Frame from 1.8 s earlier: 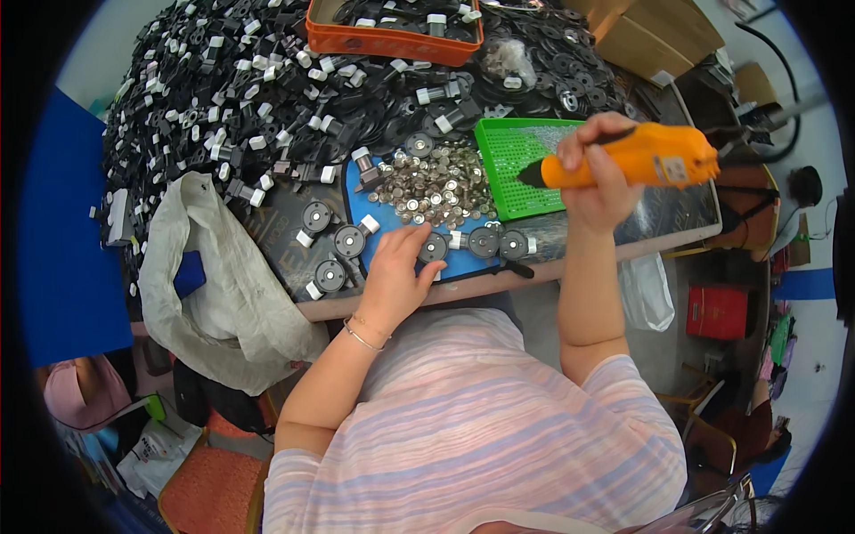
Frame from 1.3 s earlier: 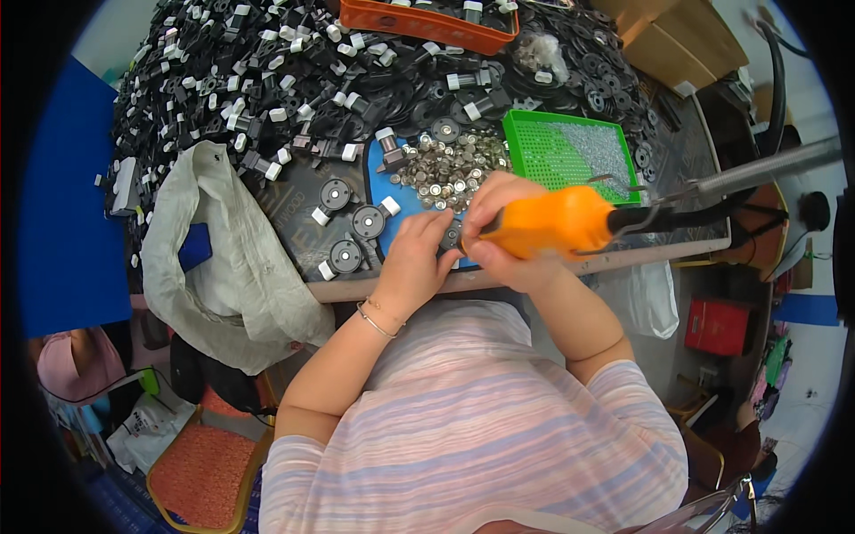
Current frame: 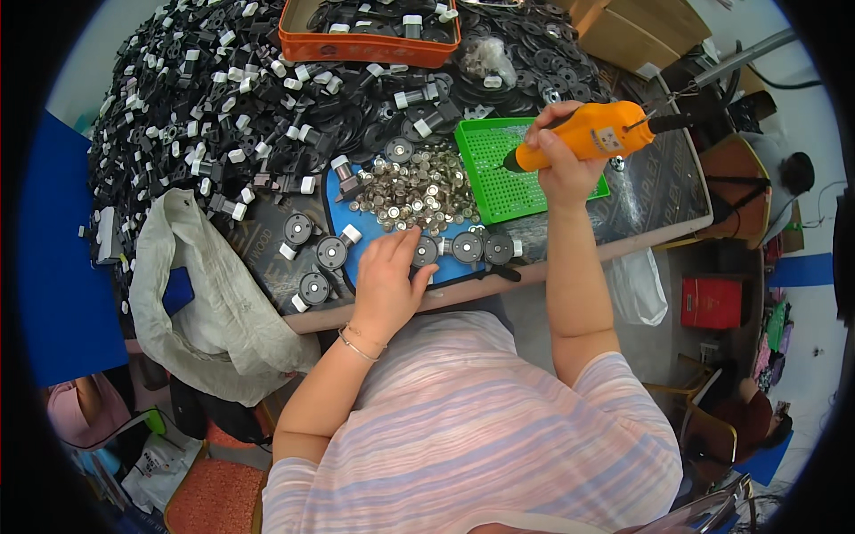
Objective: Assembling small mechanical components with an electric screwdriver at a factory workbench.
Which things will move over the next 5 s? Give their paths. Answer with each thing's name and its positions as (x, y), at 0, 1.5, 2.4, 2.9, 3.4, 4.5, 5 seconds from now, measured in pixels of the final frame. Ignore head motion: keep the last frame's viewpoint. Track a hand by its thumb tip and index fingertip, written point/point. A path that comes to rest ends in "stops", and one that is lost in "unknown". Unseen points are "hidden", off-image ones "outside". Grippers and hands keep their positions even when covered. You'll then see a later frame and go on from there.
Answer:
orange electric screwdriver: (588, 135) (370, 187) (423, 200) (410, 211) (411, 214) (363, 196) (340, 192)
right hand: (536, 134)/(558, 108) (311, 241)/(306, 204) (337, 251)/(337, 201) (329, 261)/(329, 211) (328, 261)/(326, 216) (307, 246)/(299, 212) (302, 247)/(290, 219)

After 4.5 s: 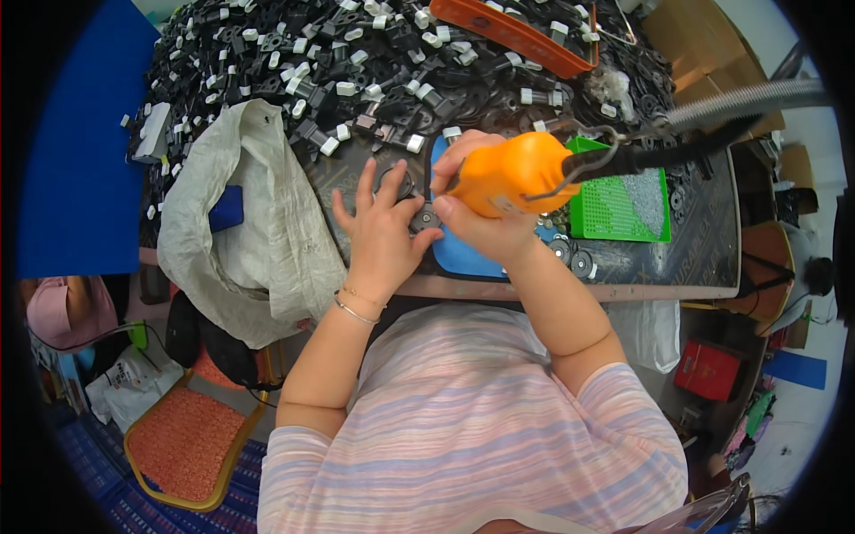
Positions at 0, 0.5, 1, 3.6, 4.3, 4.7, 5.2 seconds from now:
orange electric screwdriver: (513, 175) (483, 162) (697, 216) (690, 245) (600, 249) (605, 247) (689, 195)
round black component with white tab: (425, 216) (421, 220) (454, 225) (512, 250) (486, 247) stops
left hand: (433, 233)/(417, 207) (432, 232)/(418, 205) (462, 235)/(437, 221) unknown
right hand: (431, 203)/(442, 166) (420, 202)/(422, 170) (669, 213)/(688, 181) (665, 249)/(682, 212) (518, 260)/(537, 234) (536, 282)/(543, 251) (657, 174)/(677, 164)

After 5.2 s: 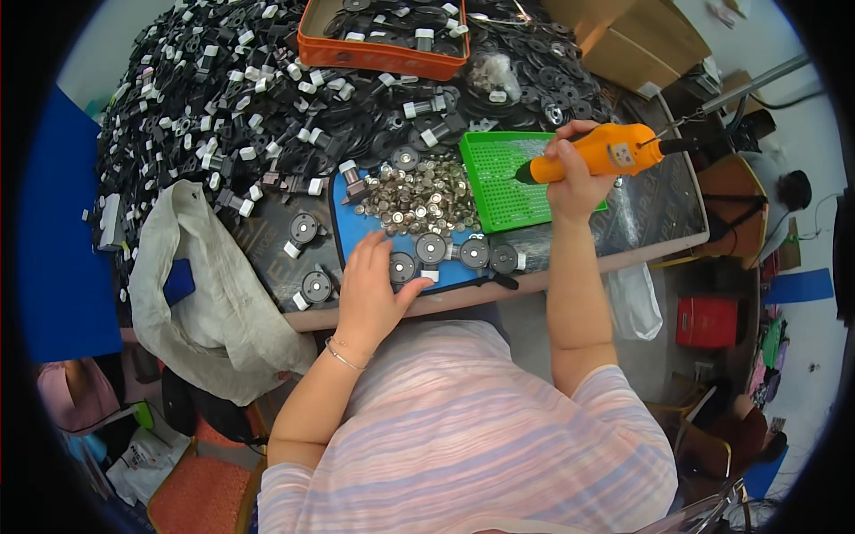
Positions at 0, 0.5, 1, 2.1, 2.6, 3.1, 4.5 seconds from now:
orange electric screwdriver: (598, 152) (588, 145) (587, 191) (563, 202) (630, 191) (623, 171) (543, 238)
round black component with white tab: (401, 267) (400, 265) (403, 263) (416, 260) (424, 260) stops
round black component with white tab: (317, 286) (317, 286) (317, 286) (317, 286) (318, 284) (325, 280) (395, 281)
left hand: (419, 280)/(389, 247) (406, 284)/(393, 246) (412, 282)/(396, 245) (426, 277)/(410, 242) (337, 312)/(299, 266) (320, 303)/(305, 276) (406, 297)/(391, 261)
right hand: (555, 142)/(575, 125) (545, 136)/(566, 118) (538, 201)/(550, 165) (528, 245)/(522, 189) (617, 194)/(625, 157) (598, 163)/(615, 140) (479, 262)/(494, 218)

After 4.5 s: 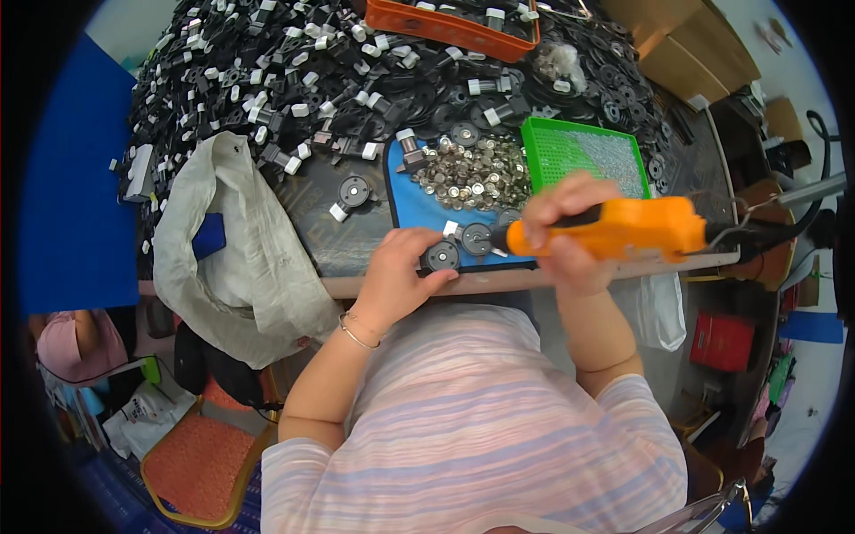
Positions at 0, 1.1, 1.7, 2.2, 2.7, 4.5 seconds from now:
orange electric screwdriver: (612, 228) (672, 173) (662, 164) (682, 183) (555, 245) (660, 158)
right hand: (547, 244)/(567, 201) (637, 159)/(658, 140) (628, 151)/(647, 136) (654, 175)/(670, 152) (467, 270)/(479, 241) (626, 144)/(643, 131)

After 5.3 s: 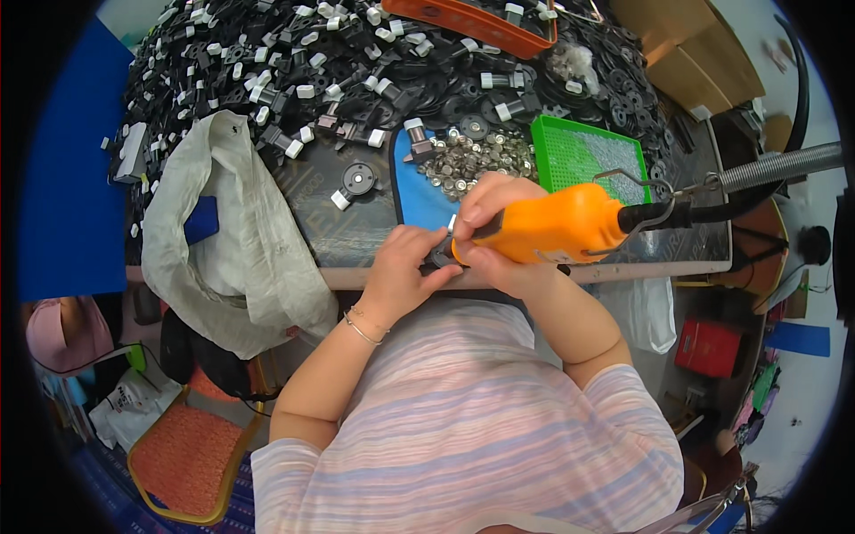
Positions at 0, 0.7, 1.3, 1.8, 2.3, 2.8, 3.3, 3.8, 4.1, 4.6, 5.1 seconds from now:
orange electric screwdriver: (548, 226) (641, 196) (679, 177) (674, 169) (683, 172) (593, 175) (516, 171) (498, 164) (659, 158) (662, 145) (655, 134)
round black component with white tab: (358, 179) (358, 179) (393, 199) (422, 219) stops
left hand: (453, 271)/(444, 232) (446, 268)/(431, 227) (376, 227)/(371, 195) (401, 244)/(399, 210) (396, 243)/(401, 201) (426, 236)/(414, 198) (430, 237)/(421, 204) (429, 237)/(420, 203) (427, 236)/(417, 203) (419, 237)/(411, 203) (421, 239)/(409, 205)
right hand: (454, 254)/(467, 221) (608, 242)/(607, 185) (648, 160)/(669, 148) (643, 154)/(660, 139) (657, 155)/(672, 141) (526, 193)/(544, 153) (436, 201)/(445, 165) (428, 203)/(431, 169) (625, 167)/(634, 123) (633, 126)/(651, 116) (623, 117)/(642, 106)

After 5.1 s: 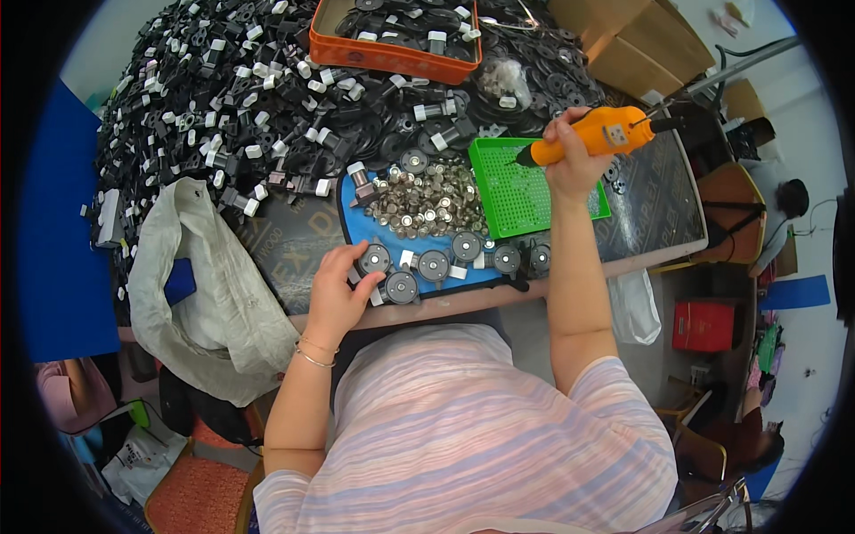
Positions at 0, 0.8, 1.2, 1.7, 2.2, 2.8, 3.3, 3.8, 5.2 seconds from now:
orange electric screwdriver: (593, 135) (462, 216) (434, 218) (432, 221) (402, 229) (415, 215) (612, 168) (596, 157) (407, 223)
right hand: (557, 124)/(576, 109) (388, 258)/(394, 222) (370, 262)/(370, 231) (364, 270)/(356, 238) (357, 270)/(349, 252) (370, 268)/(361, 238) (574, 158)/(596, 140) (555, 149)/(575, 130) (351, 272)/(346, 243)

